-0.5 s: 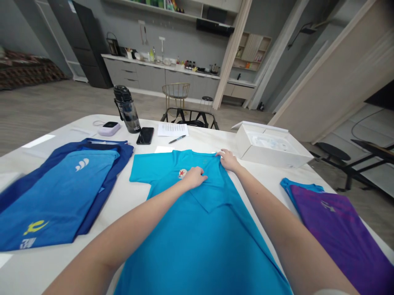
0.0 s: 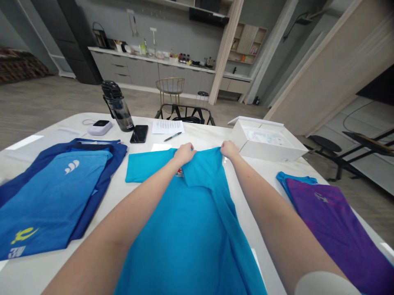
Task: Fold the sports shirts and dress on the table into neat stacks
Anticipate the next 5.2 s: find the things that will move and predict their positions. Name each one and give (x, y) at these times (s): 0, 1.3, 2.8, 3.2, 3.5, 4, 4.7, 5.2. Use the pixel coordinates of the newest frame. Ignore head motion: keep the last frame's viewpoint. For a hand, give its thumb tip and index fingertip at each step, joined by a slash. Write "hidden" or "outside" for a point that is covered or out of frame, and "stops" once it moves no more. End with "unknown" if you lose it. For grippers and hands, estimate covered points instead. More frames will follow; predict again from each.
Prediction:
turquoise sports shirt with white graphic: (188, 215) (189, 250) (184, 291) (190, 240) (190, 227) (187, 217) (184, 214) (179, 215)
left hand: (197, 151)/(194, 149) (235, 274)/(238, 266) outside (195, 197)/(196, 188) (189, 167)/(188, 160) (188, 161)/(185, 161) (147, 155)/(149, 153) (140, 157)/(134, 162)
right hand: (223, 149)/(222, 147) outside outside (235, 235)/(231, 229) (222, 165)/(221, 159) (217, 155)/(216, 152) (191, 150)/(191, 148) (173, 151)/(173, 150)

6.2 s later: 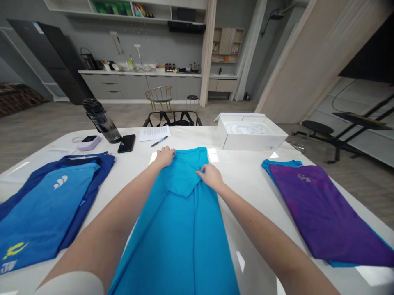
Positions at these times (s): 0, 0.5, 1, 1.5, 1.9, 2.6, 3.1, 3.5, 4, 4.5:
turquoise sports shirt with white graphic: (182, 217) (185, 210) (188, 217) (188, 232) (188, 240) (183, 247) (186, 261) (188, 260) (190, 256) (187, 265)
left hand: (174, 155)/(175, 155) (174, 144)/(175, 145) (184, 173)/(186, 165) (186, 183)/(186, 172) (177, 195)/(181, 187) outside outside outside outside outside
right hand: (197, 172)/(202, 172) (202, 152)/(205, 154) (196, 166)/(197, 159) (189, 186)/(191, 174) (185, 210)/(186, 195) (168, 267)/(163, 258) (189, 294)/(182, 290) outside outside outside

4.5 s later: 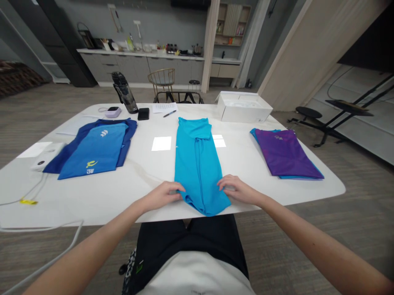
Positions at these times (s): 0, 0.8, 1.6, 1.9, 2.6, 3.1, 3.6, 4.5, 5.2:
turquoise sports shirt with white graphic: (198, 162) (196, 142) (196, 136) (196, 134) (195, 137) (195, 137) (195, 134) (195, 134) (196, 156)
left hand: (183, 193)/(187, 195) (187, 134)/(188, 134) (184, 117)/(183, 116) (181, 116)/(179, 111) (194, 124)/(192, 120) (195, 128)/(193, 124) (196, 138)/(197, 132) (176, 153)/(182, 149) (170, 179)/(176, 181)
right hand: (223, 188)/(220, 190) (211, 137)/(212, 139) (207, 119)/(207, 118) (208, 117)/(208, 114) (195, 123)/(197, 120) (197, 132)/(199, 127) (198, 138)/(198, 133) (214, 152)/(211, 148) (221, 177)/(218, 179)

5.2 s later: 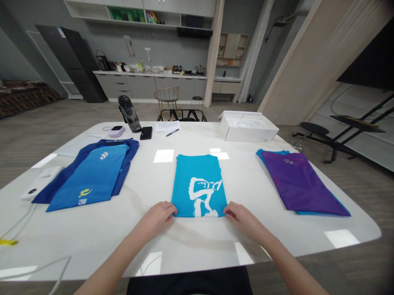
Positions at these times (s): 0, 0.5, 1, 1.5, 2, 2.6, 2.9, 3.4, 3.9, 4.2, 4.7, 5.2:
turquoise sports shirt with white graphic: (199, 185) (199, 188) (199, 187) (208, 187) (296, 203) (327, 185) (302, 187) (304, 180) (302, 179) (303, 180) (296, 179) (296, 179)
left hand: (169, 213)/(176, 216) (183, 165)/(176, 158) (183, 166)/(182, 164) (194, 157)/(196, 153) (269, 169)/(266, 167) (289, 157)/(287, 156) (276, 162)/(273, 163) (283, 172)/(281, 162) (307, 202)/(296, 184) (277, 195)/(280, 184) (182, 171)/(184, 164) (106, 162)/(100, 157)
right hand: (227, 212)/(224, 215) (214, 169)/(218, 167) (210, 166)/(210, 164) (226, 164)/(223, 161) (323, 187)/(315, 179) (349, 161)/(340, 154) (310, 162)/(305, 159) (292, 159)/(293, 153) (307, 184)/(306, 178) (295, 180)/(294, 173) (194, 172)/(192, 167) (153, 174)/(157, 176)

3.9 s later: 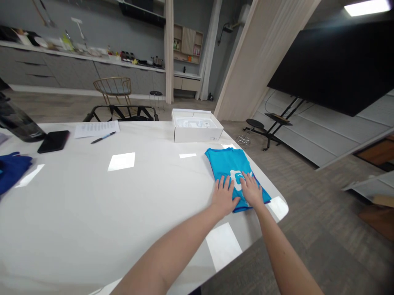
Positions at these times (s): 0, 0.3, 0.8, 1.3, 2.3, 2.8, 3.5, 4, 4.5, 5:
blue Yantai Marathon shirt: outside outside outside outside outside (106, 189) (124, 196) (126, 202) (127, 208) (118, 206)
left hand: (241, 198)/(234, 181) (217, 197)/(220, 185) (104, 193)/(108, 182) outside (57, 183)/(68, 183) (155, 205)/(160, 208) (125, 168)/(120, 161) (149, 163)/(147, 157) (146, 157)/(148, 158) (78, 164)/(77, 159)
right hand: (242, 179)/(243, 172) (232, 178)/(233, 170) (122, 192)/(120, 185) (44, 209)/(59, 208) (94, 181)/(103, 185) (145, 173)/(146, 171) (134, 220)/(136, 212) (105, 264)/(124, 243) (145, 187)/(153, 191) (137, 184)/(139, 184)

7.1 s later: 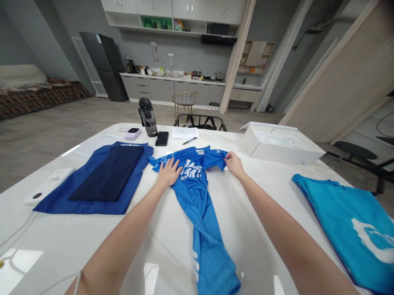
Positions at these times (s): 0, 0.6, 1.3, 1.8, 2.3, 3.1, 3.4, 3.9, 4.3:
blue Yantai Marathon shirt: (198, 201) (209, 201) (209, 195) (211, 193) (213, 190) (215, 199) (214, 204) (211, 209) (212, 215)
left hand: (181, 167)/(179, 160) (186, 168)/(180, 162) (181, 154)/(177, 150) (189, 155)/(189, 149) (215, 219)/(221, 215) (220, 246)/(225, 240) (202, 256)/(211, 253) outside/(205, 294) (155, 291)/(165, 293)
right hand: (227, 159)/(225, 157) (239, 167)/(239, 163) (228, 158)/(232, 154) (235, 155)/(235, 152) (225, 211)/(220, 209) (223, 237)/(222, 230) (228, 263)/(225, 257) (217, 288)/(207, 275) (228, 290)/(215, 272)

